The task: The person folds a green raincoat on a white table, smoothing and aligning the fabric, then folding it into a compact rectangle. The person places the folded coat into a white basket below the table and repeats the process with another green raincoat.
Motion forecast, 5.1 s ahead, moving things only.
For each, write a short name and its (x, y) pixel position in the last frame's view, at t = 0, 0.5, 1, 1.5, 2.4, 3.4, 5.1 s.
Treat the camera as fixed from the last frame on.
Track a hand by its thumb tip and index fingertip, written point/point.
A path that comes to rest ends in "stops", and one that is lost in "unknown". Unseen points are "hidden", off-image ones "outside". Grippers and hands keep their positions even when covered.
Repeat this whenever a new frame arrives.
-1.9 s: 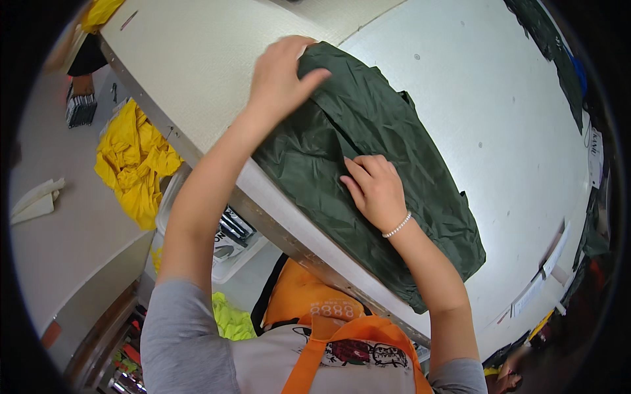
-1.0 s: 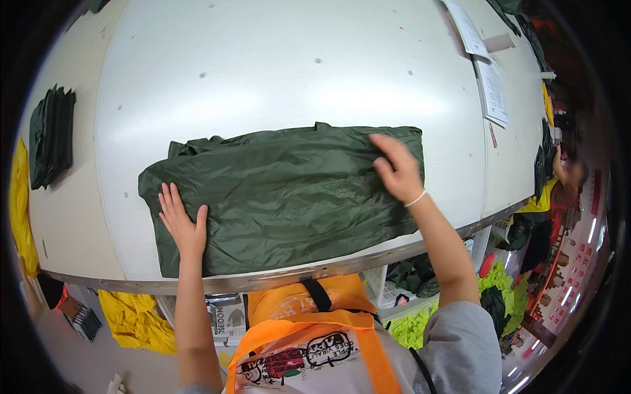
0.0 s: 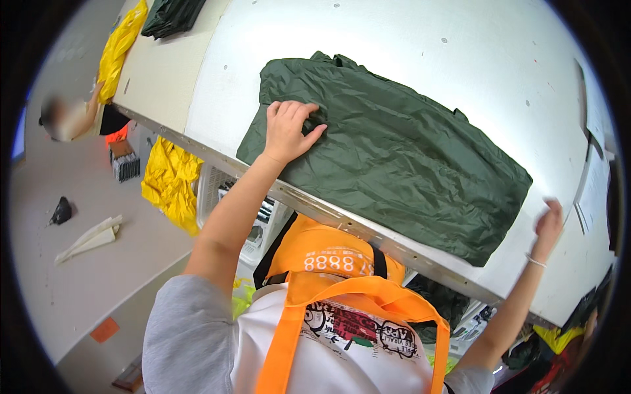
dark green raincoat: (385, 158) (364, 146) (355, 145) (359, 146) (357, 145) (360, 146) (353, 147)
small thread snips: (548, 205) (334, 128) (352, 104) (352, 115) (356, 113) (346, 99) (332, 128)
left hand: (321, 126)/(316, 111) (325, 132)/(319, 130) (334, 119)/(327, 107) (328, 119)/(324, 115) (328, 122)/(322, 118) (344, 118)/(343, 112) (292, 166)/(300, 167)
right hand: (552, 204)/(545, 199) (356, 125)/(348, 120) (356, 103)/(358, 106) (352, 116)/(354, 114) (356, 116)/(371, 117) (350, 108)/(360, 106) (350, 132)/(348, 126)

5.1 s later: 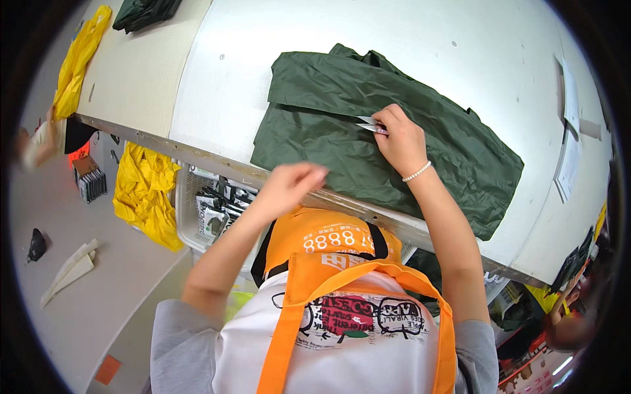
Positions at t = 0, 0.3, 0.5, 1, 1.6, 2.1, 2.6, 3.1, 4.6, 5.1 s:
small thread snips: (373, 126) (388, 123) (373, 116) (386, 112) (380, 108) (383, 107) (393, 105) (395, 121) (382, 117) (395, 96)
left hand: (321, 165)/(322, 165) (345, 109)/(353, 115) (348, 107)/(356, 113) (348, 107)/(355, 114) (349, 106)/(355, 112) (349, 106)/(356, 114) (365, 112)/(368, 117) (366, 112)/(370, 115) (363, 113)/(365, 115) (355, 101)/(356, 99)
right hand: (376, 128)/(375, 122) (376, 126)/(378, 118) (374, 117)/(371, 110) (371, 110)/(377, 108) (369, 107)/(376, 104) (371, 109)/(379, 105) (380, 101)/(384, 97) (388, 120)/(393, 112) (378, 119)/(383, 111) (382, 99)/(397, 86)

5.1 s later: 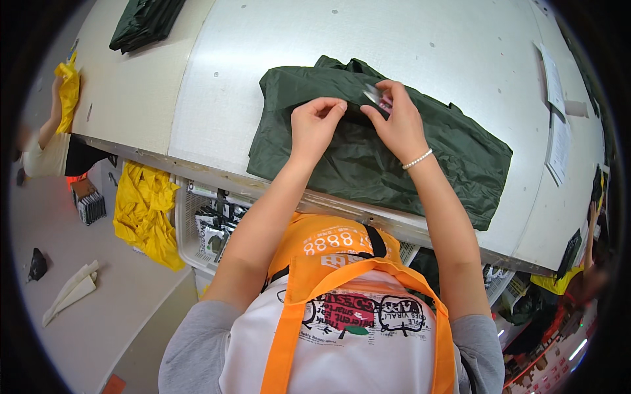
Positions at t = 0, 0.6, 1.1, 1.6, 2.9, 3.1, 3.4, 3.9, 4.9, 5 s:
small thread snips: (380, 98) (369, 101) (366, 95) (363, 95) (360, 136) (374, 105) (383, 107) (416, 157) (392, 119) (384, 126)
left hand: (343, 107)/(344, 106) (348, 89)/(348, 90) (348, 88)/(347, 90) (347, 89)/(346, 92) (338, 114)/(347, 116) (338, 112)/(347, 113) (338, 111)/(347, 112) (353, 127)/(355, 129) (358, 123)/(359, 123) (358, 123)/(359, 124)
right hand: (367, 103)/(381, 90) (370, 109)/(377, 102) (368, 104)/(375, 100) (366, 103)/(371, 99) (365, 134)/(359, 125) (367, 109)/(368, 99) (372, 112)/(378, 110) (400, 152)/(399, 145) (383, 117)/(390, 109) (378, 128)/(385, 120)

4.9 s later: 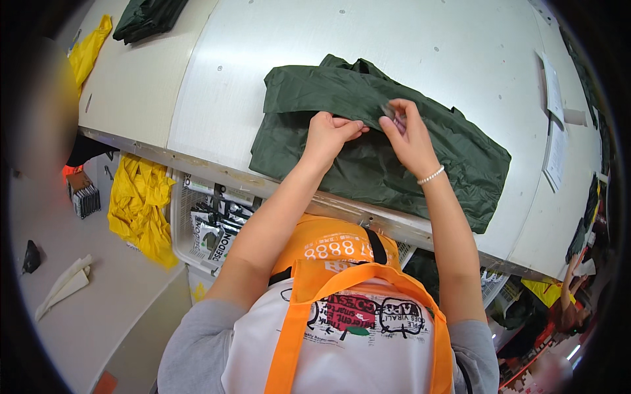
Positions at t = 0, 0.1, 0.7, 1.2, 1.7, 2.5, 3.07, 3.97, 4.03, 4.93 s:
dark green raincoat: (377, 145) (376, 145) (388, 144) (399, 151) (394, 156) (368, 142) (343, 133) (326, 111) (331, 116) (373, 123)
small thread snips: (396, 120) (388, 127) (381, 130) (520, 193) (535, 196) (538, 173) stops
left hand: (360, 124)/(361, 123) (360, 124)/(361, 125) (340, 121)/(342, 134) (363, 130)/(357, 99) (354, 136)/(349, 103) (282, 87)/(266, 95) (273, 92)/(281, 103) (205, 137)/(268, 112) (238, 136)/(286, 120) (317, 128)/(288, 115)
right hand: (386, 118)/(393, 111) (380, 129)/(387, 121) (371, 136)/(379, 128) (515, 191)/(518, 189) (533, 195)/(536, 197) (400, 147)/(408, 142) (341, 131)/(334, 121) (294, 68)/(302, 67) (294, 72)/(307, 64) (347, 52)/(326, 39)

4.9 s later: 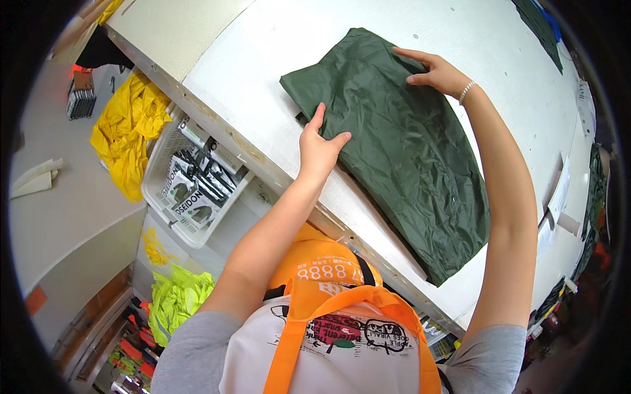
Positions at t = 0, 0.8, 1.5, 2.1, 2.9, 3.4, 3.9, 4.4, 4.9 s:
dark green raincoat: (399, 153) (397, 154) (403, 152) (397, 157) (400, 162) (400, 172) (368, 145) (395, 158) (395, 170)
left hand: (346, 133)/(322, 106) (337, 150)/(334, 149) (368, 131)/(367, 109) (361, 127)/(380, 103) (403, 155)/(415, 123) (420, 183)/(434, 159) (381, 156)/(403, 168) (383, 146)/(396, 159) (339, 194)/(329, 176)
right hand: (408, 77)/(394, 55) (398, 70)/(405, 73) (412, 67)/(419, 77) (436, 129)/(455, 114) (449, 236)/(464, 229) (446, 256)/(471, 238) (410, 123)/(432, 103) (443, 185)/(430, 195) (441, 202)/(440, 195)

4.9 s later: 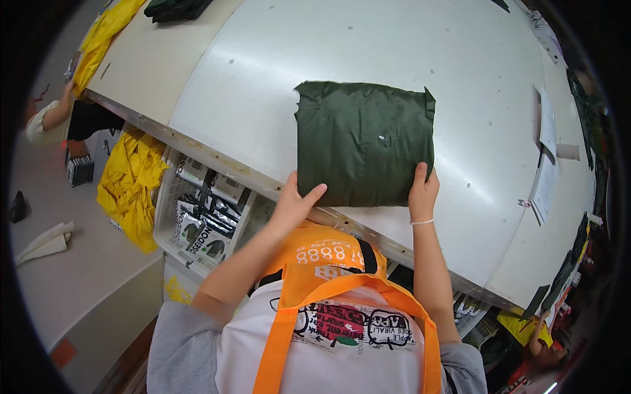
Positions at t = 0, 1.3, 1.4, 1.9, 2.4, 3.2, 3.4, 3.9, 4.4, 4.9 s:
dark green raincoat: (365, 146) (383, 137) (393, 126) (373, 149) (374, 142) (334, 82) (290, 49) outside outside outside
left hand: (320, 182)/(310, 171) (358, 84)/(356, 82) (362, 79)/(359, 72) (293, 177)/(306, 174) (348, 144)/(349, 105) (342, 142)/(312, 125) (279, 88)/(273, 82) outside outside/(153, 1) (251, 76)/(242, 48)
right hand: (417, 160)/(418, 157) (448, 127)/(445, 116) (458, 127)/(456, 111) (414, 216)/(407, 209) (394, 158)/(421, 135) (349, 116)/(368, 109) (317, 70)/(337, 60) outside outside (318, 123)/(331, 102)

